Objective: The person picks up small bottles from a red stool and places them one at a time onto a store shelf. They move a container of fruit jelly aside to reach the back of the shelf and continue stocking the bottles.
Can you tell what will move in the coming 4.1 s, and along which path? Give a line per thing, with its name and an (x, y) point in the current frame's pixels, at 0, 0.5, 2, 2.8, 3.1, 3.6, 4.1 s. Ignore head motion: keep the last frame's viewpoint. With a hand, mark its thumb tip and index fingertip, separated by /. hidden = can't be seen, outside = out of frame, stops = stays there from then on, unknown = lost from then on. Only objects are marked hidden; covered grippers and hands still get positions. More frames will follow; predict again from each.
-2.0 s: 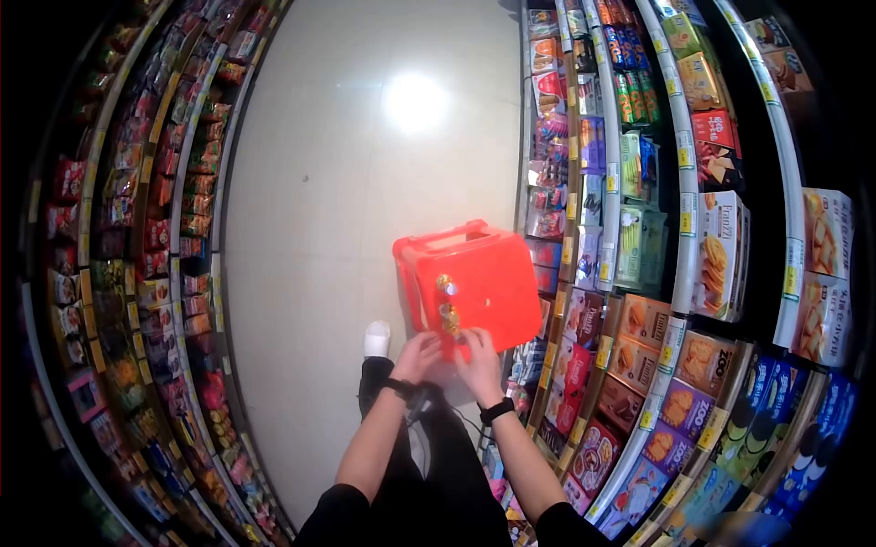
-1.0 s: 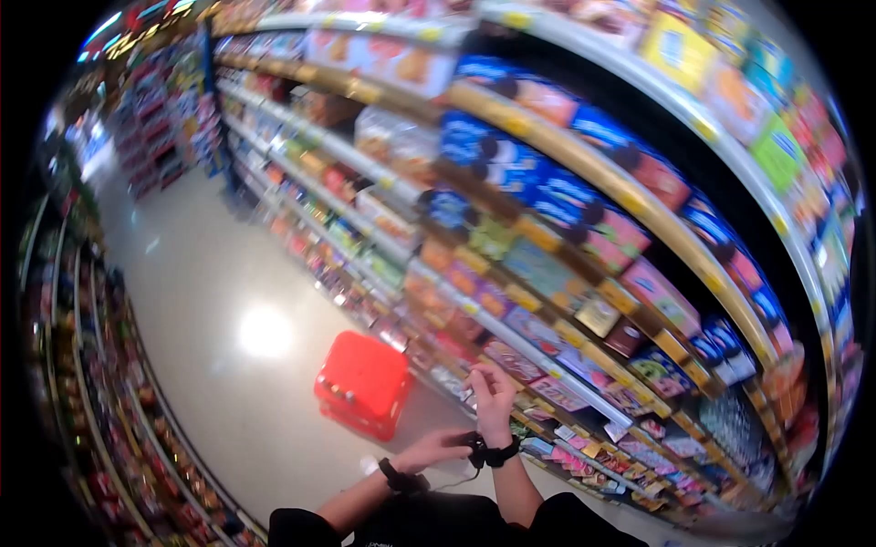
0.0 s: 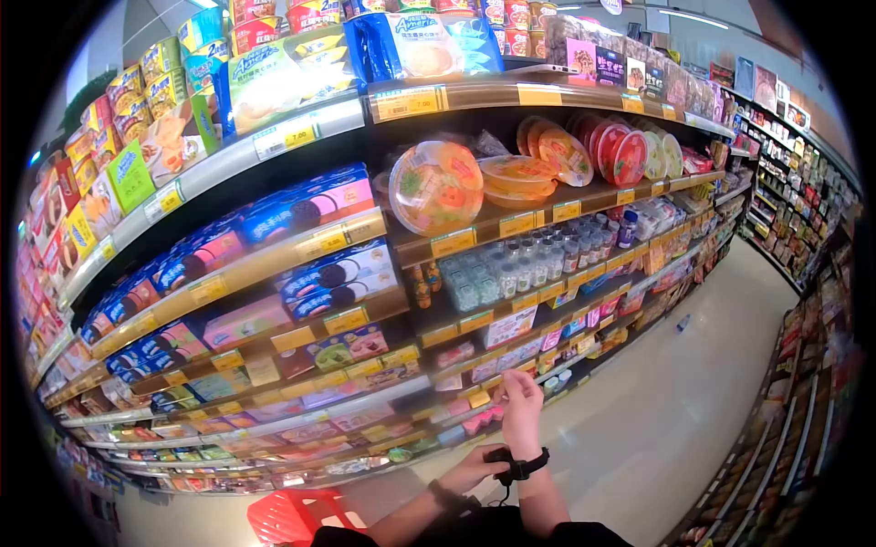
small bottle of multicolored candy: hidden hidden (455, 359) (328, 512) (313, 542) (273, 536) (274, 536)
left hand: (509, 462)/(517, 456) (468, 387)/(480, 376) (431, 409)/(434, 395) (342, 536)/(337, 528) outside outside/(283, 545) (283, 546)/(282, 543)
right hand: (507, 374)/(505, 371) (443, 324)/(443, 314) (452, 356)/(449, 343) (336, 530)/(302, 493) outside/(280, 527) (266, 539)/(240, 522) (265, 532)/(255, 529)

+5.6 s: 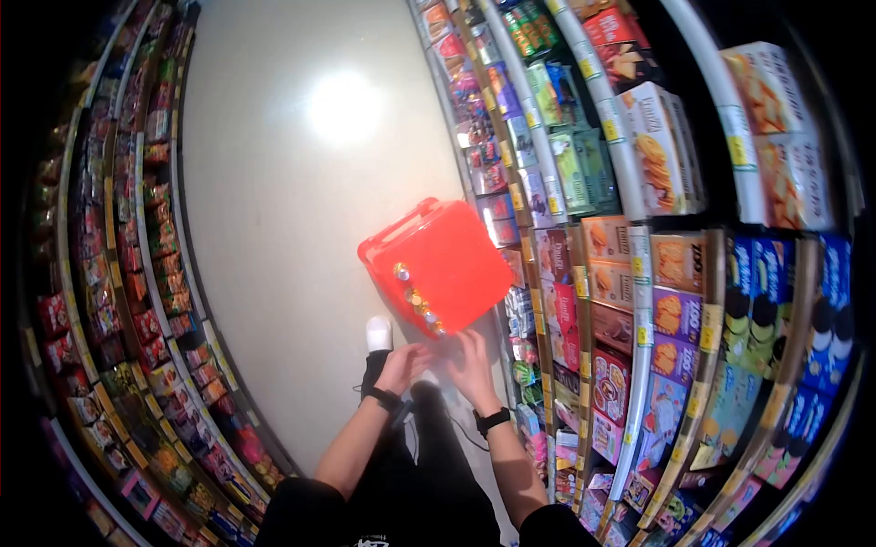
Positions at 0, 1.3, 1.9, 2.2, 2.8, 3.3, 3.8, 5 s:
small bottle of orange candy: hidden hidden hidden hidden (675, 545) outside outside outside
left hand: (413, 342)/(423, 342) outside outside/(647, 546) outside/(659, 539) outside outside/(668, 543) outside outside
right hand: (453, 355)/(460, 331) outside outside outside/(675, 545) (686, 534)/(700, 528) (673, 543)/(678, 540) outside outside

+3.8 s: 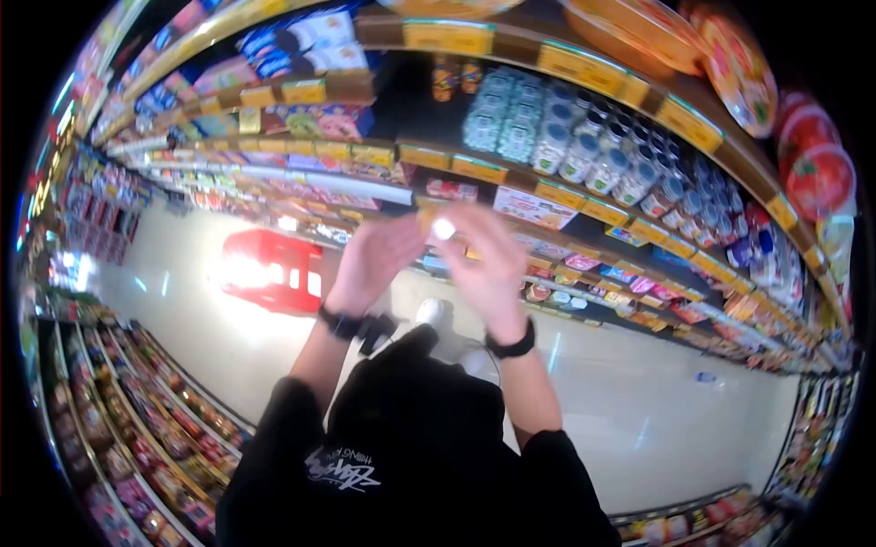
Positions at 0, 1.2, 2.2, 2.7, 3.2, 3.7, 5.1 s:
small bottle of orange candy: (437, 226) (223, 332) (175, 264) (209, 263) (220, 268) (220, 268) hidden
left hand: (378, 220)/(412, 220) (220, 341)/(234, 333) (182, 285)/(189, 275) (218, 273)/(221, 264) (241, 274)/(245, 272) (241, 277)/(246, 271) (238, 301)/(242, 303)
right hand: (441, 233)/(448, 213) (226, 332)/(217, 320) (168, 258)/(161, 253) (207, 263)/(203, 262) (226, 265)/(223, 266) (225, 263)/(217, 260) (345, 379)/(351, 374)

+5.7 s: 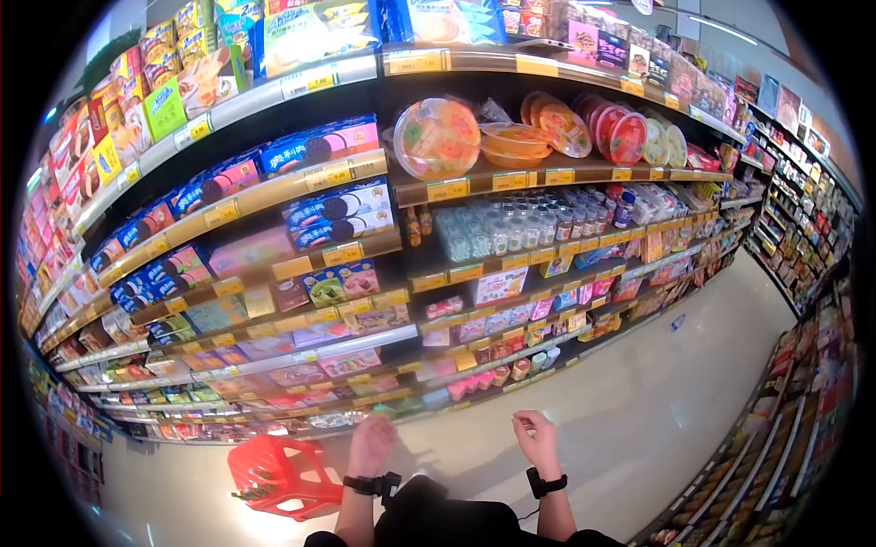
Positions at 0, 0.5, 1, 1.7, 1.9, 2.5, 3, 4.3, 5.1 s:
small bottle of pink-red candy: hidden hidden hidden hidden (419, 239) (451, 282) (361, 347) (259, 442) (264, 457)
left hand: (373, 415)/(382, 414) (375, 352)/(381, 350) (398, 325)/(407, 324) (412, 258)/(411, 248) (413, 261)/(412, 251) (431, 305)/(437, 292) (354, 367)/(354, 345) (262, 457)/(261, 446) (271, 464)/(271, 462)
right hand: (516, 418)/(517, 413) (443, 319)/(443, 310) (409, 230)/(415, 219) (411, 219)/(412, 218) (419, 222)/(422, 215) (454, 263)/(456, 254) (359, 329)/(358, 318) (239, 433)/(234, 427) (245, 453)/(241, 451)

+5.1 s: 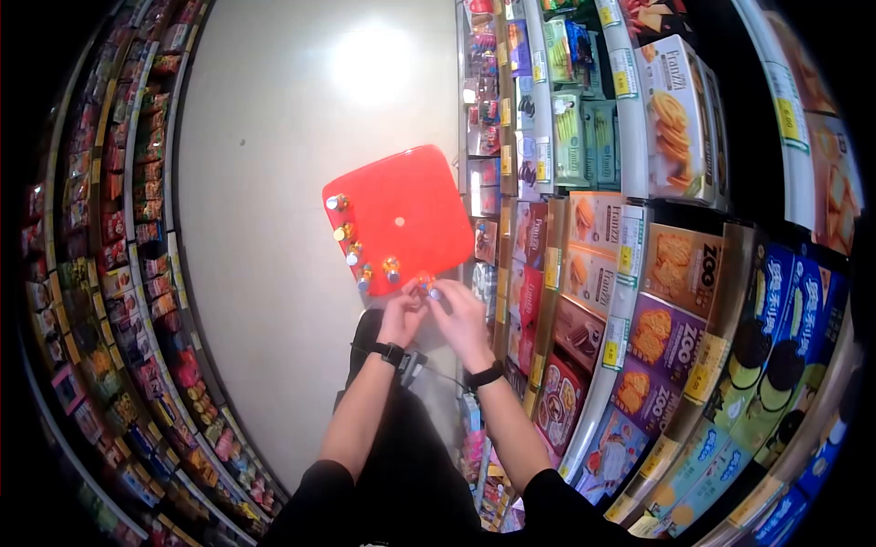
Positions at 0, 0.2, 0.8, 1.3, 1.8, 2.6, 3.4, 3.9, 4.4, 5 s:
small bottle of pink-red candy: (427, 287) (424, 272) (417, 265) stops
left hand: (415, 297)/(419, 275) (417, 294)/(419, 272) (402, 286)/(411, 277) (413, 331)/(422, 332) (490, 447)/(494, 446) outside outside outside outside outside
right hand: (433, 296)/(438, 283) (430, 286)/(432, 273) (422, 277)/(421, 249) (512, 386)/(514, 375) outside outside outside outside outside outside

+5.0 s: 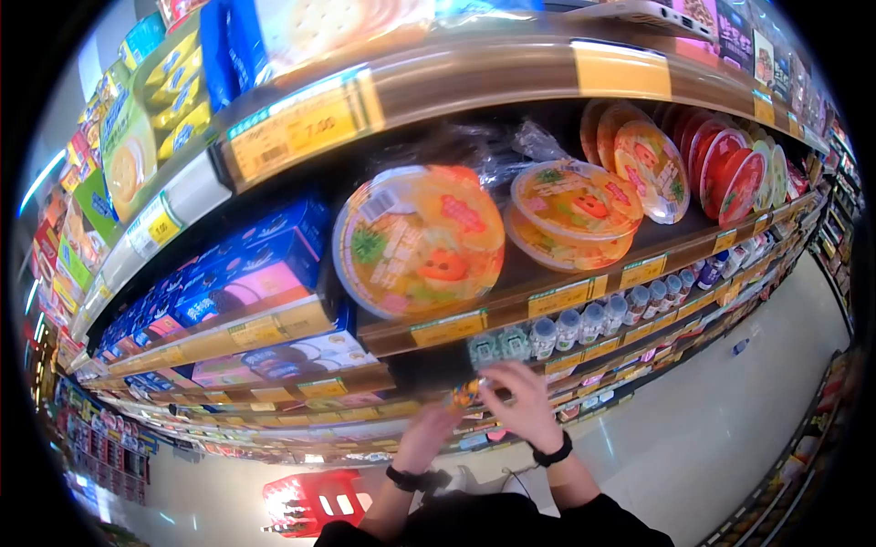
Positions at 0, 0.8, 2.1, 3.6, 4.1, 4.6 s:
small bottle of yellow-orange candy: (469, 392) (391, 453) (302, 507) (288, 494) stops
left hand: (437, 409)/(446, 403) (360, 463)/(370, 464) (289, 516)/(293, 510) (289, 498)/(294, 495) (283, 490)/(286, 485) (291, 479)/(298, 476)
right hand: (486, 387)/(486, 369) (358, 470)/(355, 457) (266, 507)/(259, 503) (272, 495)/(269, 495) (268, 481)/(264, 479) (294, 491)/(292, 488)

